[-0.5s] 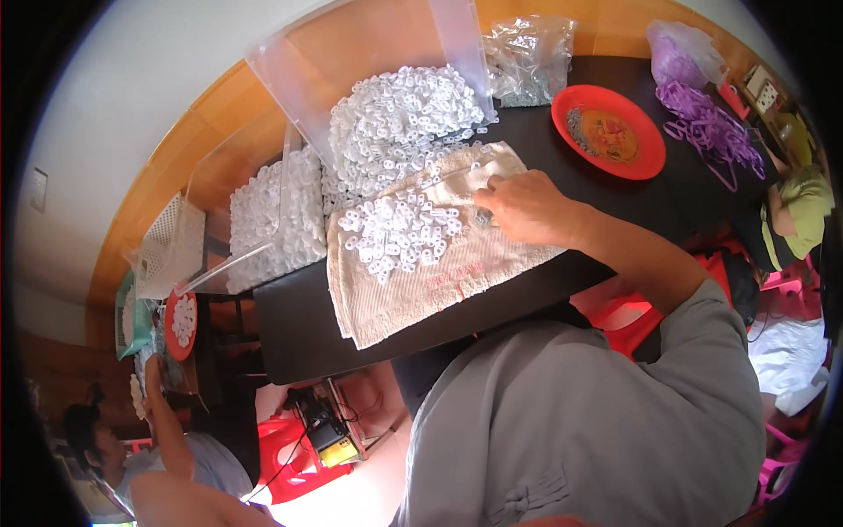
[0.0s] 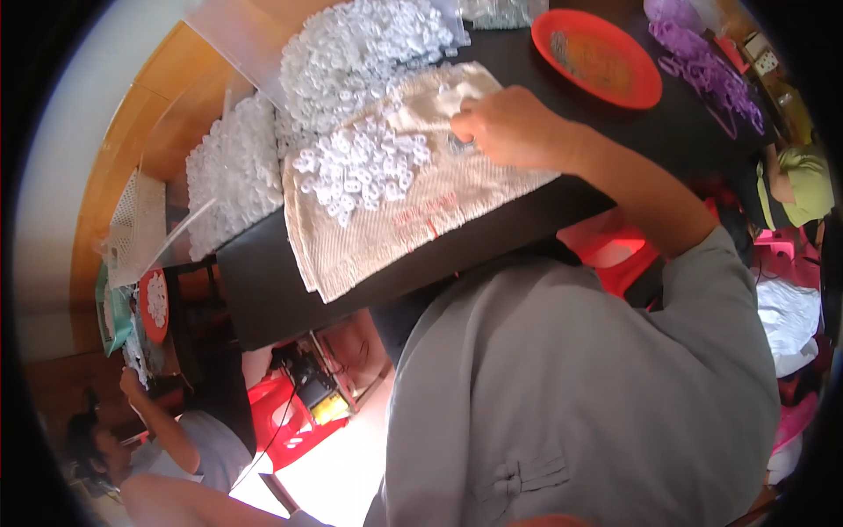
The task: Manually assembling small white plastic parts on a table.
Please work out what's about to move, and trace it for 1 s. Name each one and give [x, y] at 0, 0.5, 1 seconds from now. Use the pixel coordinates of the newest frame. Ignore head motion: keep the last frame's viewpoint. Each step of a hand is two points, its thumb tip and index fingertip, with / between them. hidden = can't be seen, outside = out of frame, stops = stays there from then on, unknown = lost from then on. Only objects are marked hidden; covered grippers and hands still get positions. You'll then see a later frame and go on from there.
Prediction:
left hand: outside [335, 456]/[358, 441] [407, 372]/[409, 354]
right hand: [486, 136]/[474, 133] [479, 137]/[476, 131] [445, 131]/[441, 131]

